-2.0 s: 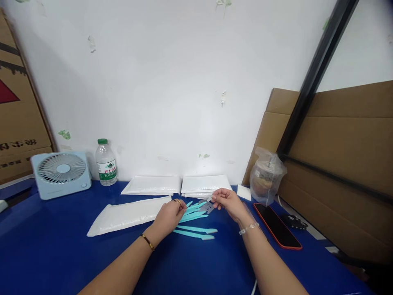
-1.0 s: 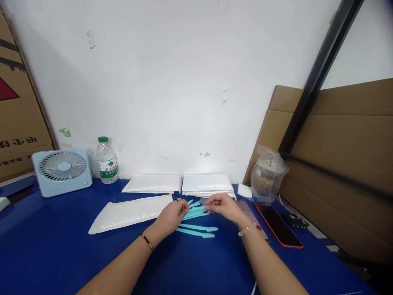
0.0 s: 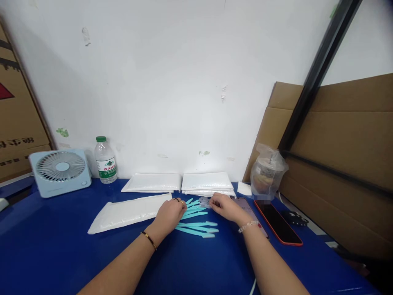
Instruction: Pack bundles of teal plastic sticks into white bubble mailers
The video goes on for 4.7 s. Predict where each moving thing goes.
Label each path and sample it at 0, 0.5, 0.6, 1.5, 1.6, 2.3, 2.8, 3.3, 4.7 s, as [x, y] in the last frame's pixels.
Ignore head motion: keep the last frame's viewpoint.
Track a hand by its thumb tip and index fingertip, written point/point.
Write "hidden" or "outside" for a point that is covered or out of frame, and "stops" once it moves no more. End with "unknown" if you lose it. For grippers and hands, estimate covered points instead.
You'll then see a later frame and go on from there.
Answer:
left hand: [185, 207]/[184, 213] [190, 216]/[189, 222] [189, 216]/[189, 217] [185, 215]/[186, 216] [185, 214]/[186, 217] [187, 219]/[187, 222] [184, 212]/[184, 213] [184, 212]/[184, 213] [188, 214]/[186, 217]
right hand: [213, 205]/[211, 208] [209, 215]/[208, 219] [209, 209]/[207, 211] [214, 211]/[212, 213] [214, 211]/[212, 213] [209, 215]/[208, 218] [211, 206]/[209, 209] [210, 209]/[210, 213] [207, 212]/[206, 215]

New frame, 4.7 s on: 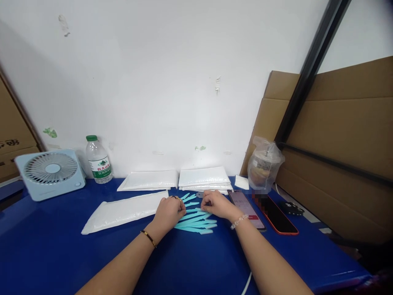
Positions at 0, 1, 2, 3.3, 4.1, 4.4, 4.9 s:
left hand: [185, 210]/[184, 213] [182, 206]/[182, 208] [186, 209]/[186, 211] [179, 206]/[181, 205] [181, 205]/[182, 204] [179, 205]/[179, 209] [178, 206]/[181, 209]
right hand: [204, 207]/[203, 210] [212, 207]/[211, 204] [202, 208]/[199, 208] [203, 204]/[203, 204] [209, 195]/[206, 194] [206, 198]/[204, 201] [200, 204]/[198, 205]

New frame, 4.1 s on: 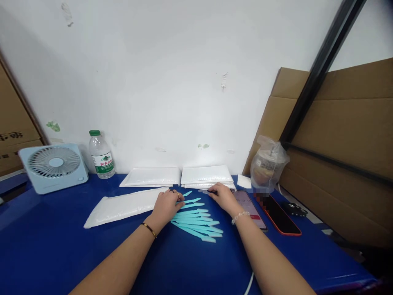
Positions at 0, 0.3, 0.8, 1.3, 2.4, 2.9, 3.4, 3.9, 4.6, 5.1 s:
small clear plastic caps: [206, 193] [205, 195] [202, 201] [203, 191] [202, 189] [197, 192] [197, 195] [202, 196] hidden hidden
left hand: [183, 202]/[184, 201] [181, 202]/[182, 206] [181, 204]/[183, 206] [184, 201]/[185, 199] [188, 208]/[187, 203] [188, 209]/[188, 203] [190, 214]/[189, 206] [190, 213]/[189, 203] [195, 234]/[190, 193] [197, 230]/[194, 216]
right hand: [211, 193]/[209, 192] [209, 196]/[206, 199] [202, 202]/[200, 203] [207, 195]/[203, 194] [209, 196]/[201, 184] [201, 193]/[200, 193] [200, 196]/[194, 196] [206, 196]/[204, 195] [201, 211]/[198, 192] [214, 233]/[204, 217]

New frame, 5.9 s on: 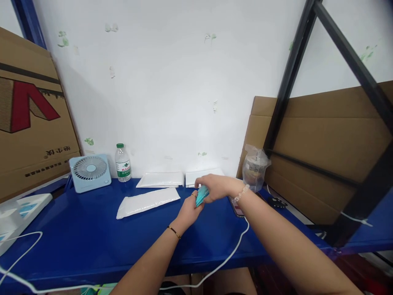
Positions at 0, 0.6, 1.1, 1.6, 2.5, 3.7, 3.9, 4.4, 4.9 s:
bundle of teal plastic sticks: [201, 197] [198, 207] [218, 200] [218, 203] [210, 208] [192, 195] [193, 195] [193, 197] hidden
white bubble mailer: [147, 202] [147, 202] [147, 202] [163, 188] [185, 200] [190, 195] [192, 195] [192, 197] [190, 198]
left hand: [204, 203]/[203, 201] [209, 209]/[203, 212] [189, 224]/[186, 205] [164, 195]/[162, 184] [189, 190]/[195, 194] [192, 188]/[195, 184] [189, 189]/[194, 184] [185, 186]/[198, 185] [186, 190]/[192, 187]
right hand: [205, 201]/[198, 190] [201, 195]/[195, 182] [213, 191]/[210, 194] [209, 195]/[207, 205] [191, 213]/[193, 213] [194, 192]/[191, 194] [200, 196]/[197, 197] [205, 207]/[203, 208] [199, 205]/[195, 196]

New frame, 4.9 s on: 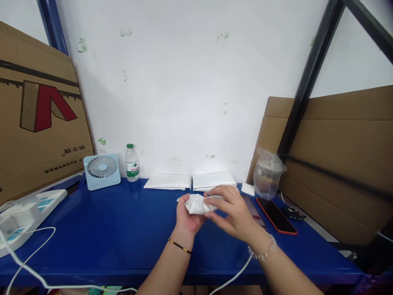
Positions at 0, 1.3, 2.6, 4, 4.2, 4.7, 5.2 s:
white bubble mailer: [198, 204] [169, 179] stops
white bubble mailer: [213, 179] [212, 179] [190, 186] [177, 183] [180, 178] [177, 169] [163, 197]
left hand: [193, 194]/[200, 191] [165, 180]/[161, 178] [178, 171]/[178, 164] [174, 173]/[170, 161] [183, 169]/[178, 155] [169, 156]/[171, 148] [151, 188]/[123, 190]
right hand: [208, 212]/[204, 202] [221, 170]/[226, 171] [221, 193]/[213, 195] [210, 196]/[212, 205] [210, 197]/[211, 204] [209, 198]/[206, 197] [215, 204]/[211, 202]

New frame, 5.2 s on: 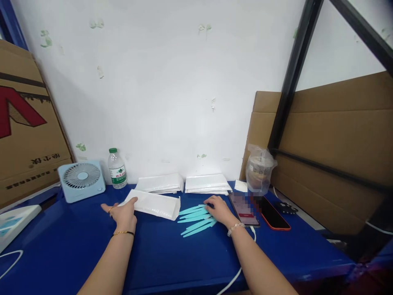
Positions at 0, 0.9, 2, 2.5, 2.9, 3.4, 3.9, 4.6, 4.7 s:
white bubble mailer: [152, 204] [142, 204] stops
left hand: [137, 195]/[106, 201] [188, 205]/[189, 203] [196, 214]/[193, 213] [191, 206]/[189, 207] [194, 211]/[191, 213] [196, 220]/[193, 218] [190, 207]/[188, 209] [188, 204]/[187, 207] [189, 203]/[187, 205]
right hand: [207, 206]/[204, 204] [212, 204]/[211, 203] [211, 215]/[211, 211] [213, 209]/[214, 206] [213, 212]/[214, 210] [212, 215]/[212, 213] [212, 206]/[213, 206] stops

